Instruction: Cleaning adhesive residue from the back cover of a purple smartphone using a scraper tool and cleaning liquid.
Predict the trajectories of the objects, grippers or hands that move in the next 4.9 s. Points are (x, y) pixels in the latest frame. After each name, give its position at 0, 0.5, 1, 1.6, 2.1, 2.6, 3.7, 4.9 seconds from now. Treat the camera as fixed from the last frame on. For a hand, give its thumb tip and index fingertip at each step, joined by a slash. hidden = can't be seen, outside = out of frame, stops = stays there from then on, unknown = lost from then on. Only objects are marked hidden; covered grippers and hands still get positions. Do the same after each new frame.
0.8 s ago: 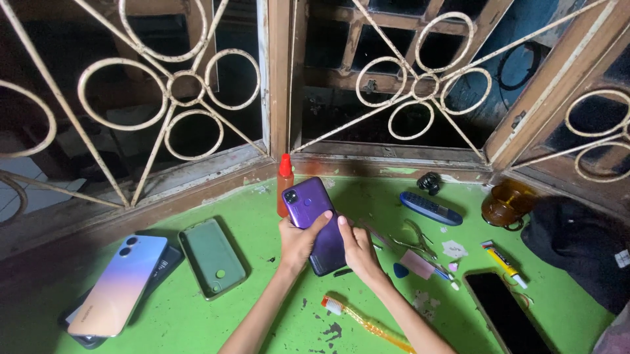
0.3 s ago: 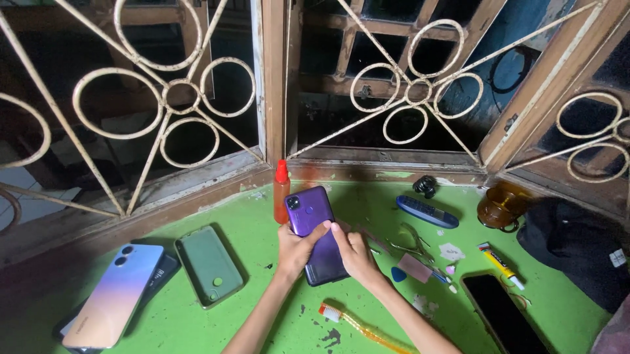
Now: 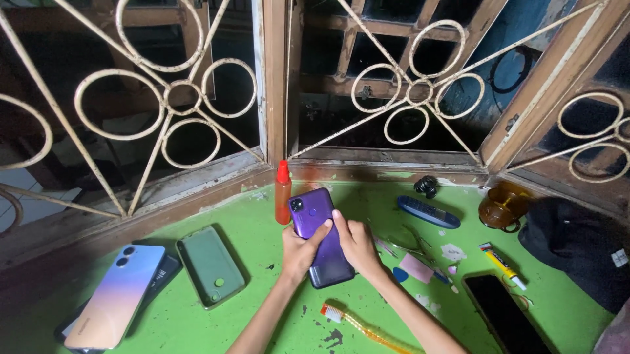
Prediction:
purple smartphone: (321, 237) (324, 240) (327, 243) (319, 236) (314, 234) (319, 245) (328, 245) (305, 269)
green phone case: (211, 265) (211, 265) (211, 265) (211, 265) (211, 265) (211, 265) (218, 260) (253, 249)
left hand: (336, 220)/(325, 227) (346, 222)/(331, 231) (341, 223)/(330, 237) (326, 212)/(321, 227) (307, 214)/(313, 218) (295, 219)/(319, 238) (210, 290)/(228, 268) (239, 243)/(247, 229)
right hand: (335, 214)/(339, 247) (332, 201)/(335, 227) (336, 211)/(331, 234) (334, 240)/(327, 245) (340, 251)/(326, 245) (322, 251)/(316, 237) (328, 258)/(329, 243) (298, 280)/(304, 275)

